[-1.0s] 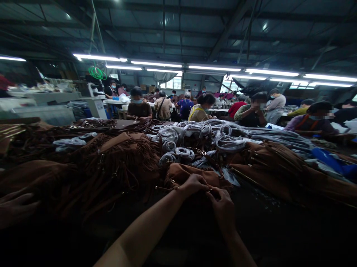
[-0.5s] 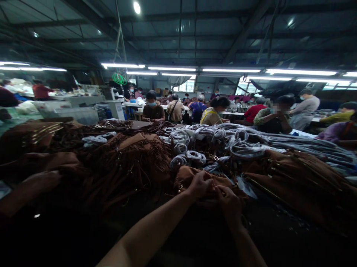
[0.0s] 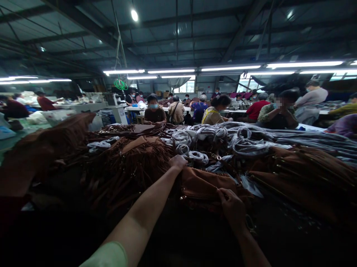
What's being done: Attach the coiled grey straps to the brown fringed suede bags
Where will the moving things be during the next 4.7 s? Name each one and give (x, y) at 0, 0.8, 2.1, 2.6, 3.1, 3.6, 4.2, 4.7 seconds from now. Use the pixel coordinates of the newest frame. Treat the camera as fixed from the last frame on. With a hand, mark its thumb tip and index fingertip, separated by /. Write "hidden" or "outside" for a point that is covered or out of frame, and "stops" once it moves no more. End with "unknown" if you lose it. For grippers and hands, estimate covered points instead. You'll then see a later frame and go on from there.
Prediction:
coiled grey strap: (186, 168) (199, 176) (191, 174) (194, 176) (193, 178) stops
right hand: (219, 190)/(218, 190) (220, 191)/(218, 191) (222, 190)/(219, 191) (221, 188)/(218, 191) (221, 190)/(217, 191) (224, 197)/(218, 197) (223, 189)/(219, 189) (224, 192)/(222, 188)

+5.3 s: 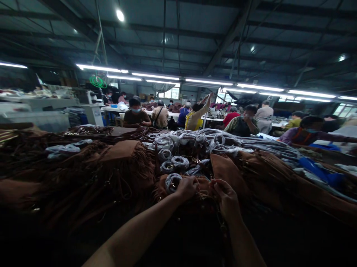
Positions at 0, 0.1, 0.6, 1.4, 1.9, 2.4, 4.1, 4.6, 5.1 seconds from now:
brown fringed suede bag: (190, 188) (189, 188) (187, 188) (185, 189) (186, 189) (188, 195) (186, 191) stops
left hand: (197, 185)/(198, 186) (197, 184)/(198, 187) (201, 189)/(201, 189) (201, 190)/(200, 189) (198, 189)/(198, 188) (176, 180)/(176, 178) (159, 197)/(156, 196) (162, 201)/(159, 202) (162, 202)/(159, 204)
right hand: (214, 185)/(215, 181) (214, 184)/(214, 182) (204, 188)/(204, 187) (201, 191)/(201, 190) (203, 192)/(201, 192) (184, 198)/(183, 184) (194, 200)/(191, 201) (170, 209)/(175, 204) unknown

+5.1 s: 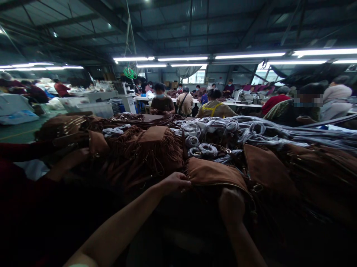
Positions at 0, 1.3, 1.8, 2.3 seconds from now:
brown fringed suede bag: (215, 177) (222, 156) hidden hidden
left hand: (194, 183)/(190, 184) (195, 165)/(198, 165) (181, 168)/(179, 171) (209, 172)/(207, 174)

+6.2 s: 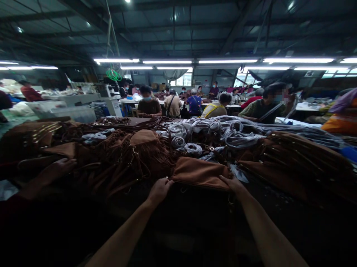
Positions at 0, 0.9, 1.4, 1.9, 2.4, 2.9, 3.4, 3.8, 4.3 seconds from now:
left hand: (173, 179)/(169, 183) (207, 183)/(209, 180) unknown
right hand: (219, 175)/(220, 172) (219, 178)/(214, 176) (218, 174)/(215, 173) (218, 175)/(211, 167) (230, 177)/(226, 172) (250, 179)/(249, 178) (256, 173)/(254, 172) (259, 168)/(256, 169) (260, 170)/(260, 172)

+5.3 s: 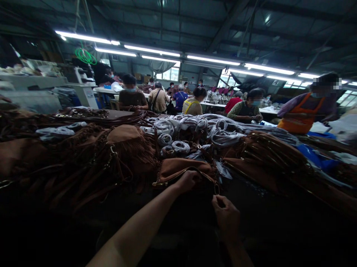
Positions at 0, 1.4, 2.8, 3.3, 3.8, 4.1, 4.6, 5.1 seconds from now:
coiled grey strap: hidden hidden (186, 169) (194, 164) (192, 169) (192, 170) (191, 170) (190, 174)
right hand: (215, 197)/(214, 198) (200, 172)/(197, 173) (200, 171)/(198, 172) (203, 170)/(199, 171) (199, 169)/(196, 172) (197, 169)/(196, 175) (197, 170)/(199, 176) (197, 168)/(195, 173)

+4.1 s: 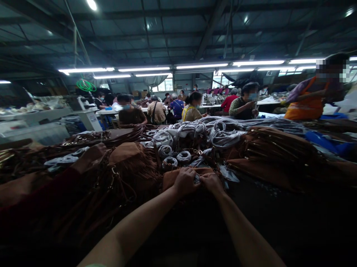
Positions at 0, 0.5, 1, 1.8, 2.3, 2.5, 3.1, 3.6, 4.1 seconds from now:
coiled grey strap: (195, 179) (194, 179) (193, 183) (190, 186) (189, 185) (189, 185) (189, 186) (190, 186) (215, 171)
left hand: (201, 182)/(196, 176) (202, 186)/(197, 176) (196, 172)/(196, 172) (200, 168)/(200, 168) (206, 173)/(207, 175) (206, 174)/(208, 176) (206, 176)/(207, 178) (186, 171)/(186, 171) (192, 199)/(193, 190)
right hand: (200, 177)/(200, 183) (200, 178)/(202, 184) (199, 175)/(198, 182) (210, 170)/(208, 173) (209, 176)/(211, 174) (209, 175)/(209, 173) (207, 175)/(206, 175) (193, 199)/(191, 185) (217, 185)/(212, 178)

